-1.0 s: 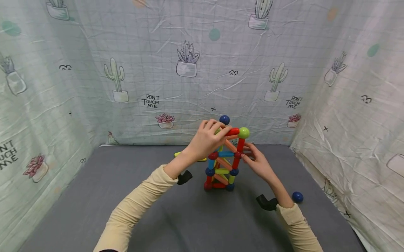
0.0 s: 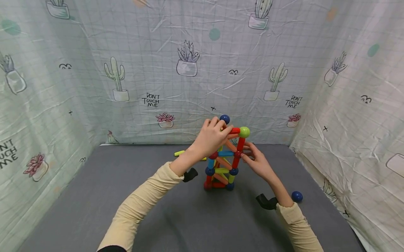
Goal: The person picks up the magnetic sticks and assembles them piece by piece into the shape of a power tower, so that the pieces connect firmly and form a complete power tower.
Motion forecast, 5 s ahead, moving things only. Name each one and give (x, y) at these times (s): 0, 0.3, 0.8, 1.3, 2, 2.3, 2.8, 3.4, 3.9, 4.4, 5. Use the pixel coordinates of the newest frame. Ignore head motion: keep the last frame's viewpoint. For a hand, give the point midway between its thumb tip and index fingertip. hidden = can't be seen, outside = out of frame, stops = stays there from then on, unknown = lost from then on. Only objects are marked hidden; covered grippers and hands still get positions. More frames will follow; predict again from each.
red magnetic stick: (233, 131) (232, 132) (230, 132) (231, 132) (217, 127) stops
lime green magnetic stick: (179, 153) (179, 153) (179, 153) (179, 153) (179, 153) (179, 153) (173, 154) (167, 156) (185, 131) (225, 131) (231, 133)
left hand: (230, 133) (229, 132) (211, 157) (213, 147) (197, 145) (179, 150) (182, 154) (166, 156) (185, 133) (226, 132) (229, 134)
right hand: (240, 148) (242, 145) (238, 152) (237, 160) (217, 163) (240, 152) (240, 148) (239, 149) (238, 149) (238, 148) (240, 145)

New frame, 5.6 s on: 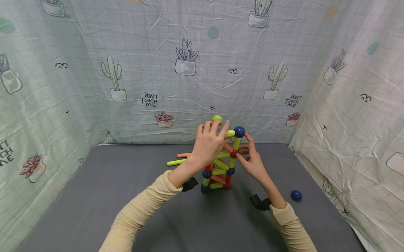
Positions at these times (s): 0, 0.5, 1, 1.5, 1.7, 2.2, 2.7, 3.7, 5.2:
red magnetic stick: (215, 127) (215, 127) (223, 122) (230, 125) stops
lime green magnetic stick: (228, 134) (226, 134) (224, 131) (218, 127) stops
red magnetic stick: (201, 153) (201, 153) (201, 153) (201, 153) (201, 153) (201, 153) (198, 155) (193, 158) (225, 130)
left hand: (227, 132) (209, 156) (207, 148) (211, 141) (211, 141) (205, 146) (203, 154) (191, 157) (225, 132)
right hand: (239, 144) (236, 151) (235, 156) (221, 162) (214, 163) (234, 153) (245, 149) (240, 150) (241, 144)

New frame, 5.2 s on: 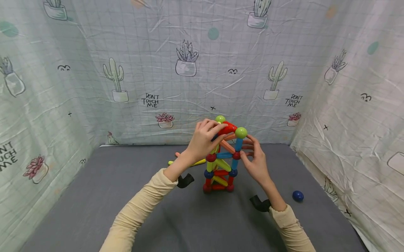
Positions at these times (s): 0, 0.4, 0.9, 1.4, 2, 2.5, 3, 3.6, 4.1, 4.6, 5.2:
lime green magnetic stick: (171, 162) (171, 162) (171, 162) (171, 162) (171, 162) (181, 167) (179, 169) (182, 145) (213, 104) (222, 105) (223, 102)
left hand: (226, 132) (229, 133) (228, 135) (202, 133) (177, 158) (176, 167) (177, 167) (179, 148) (214, 106) (223, 104) (211, 110)

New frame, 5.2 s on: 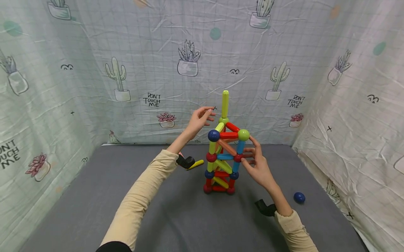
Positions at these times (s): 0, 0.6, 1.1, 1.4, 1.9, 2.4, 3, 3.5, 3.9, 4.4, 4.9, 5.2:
yellow magnetic stick: (196, 164) (196, 164) (195, 163) (197, 162) (194, 169) (194, 154) (205, 109) (240, 111) (245, 117) stops
left hand: (212, 110) (198, 147) (195, 161) (195, 163) (191, 168) (192, 156) (207, 112) (241, 111) (246, 118) (246, 116) (214, 106) (194, 119)

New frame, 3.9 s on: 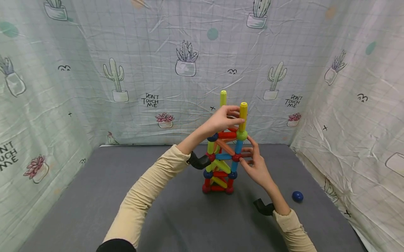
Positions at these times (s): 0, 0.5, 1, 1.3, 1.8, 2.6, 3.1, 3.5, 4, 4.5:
peach magnetic stick: (180, 156) (180, 156) (180, 156) (180, 156) (180, 156) (182, 161) (182, 159) (182, 159) (184, 155) (191, 140)
left hand: (245, 117) (244, 116) (212, 106) (193, 119) (184, 141) (183, 163) (180, 164) (179, 161) (179, 157) (187, 143)

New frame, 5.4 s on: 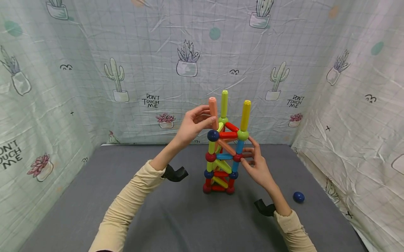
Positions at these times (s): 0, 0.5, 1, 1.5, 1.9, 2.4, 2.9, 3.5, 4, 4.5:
dark blue magnetic ball: (299, 197) (299, 197) (299, 197) (299, 197) (298, 196) (298, 195) (297, 194) (289, 164) (280, 102) (228, 84)
right hand: (244, 149) (244, 148) (244, 149) (246, 151) (262, 165) (294, 187) (294, 196) (286, 165) (274, 102) (228, 85)

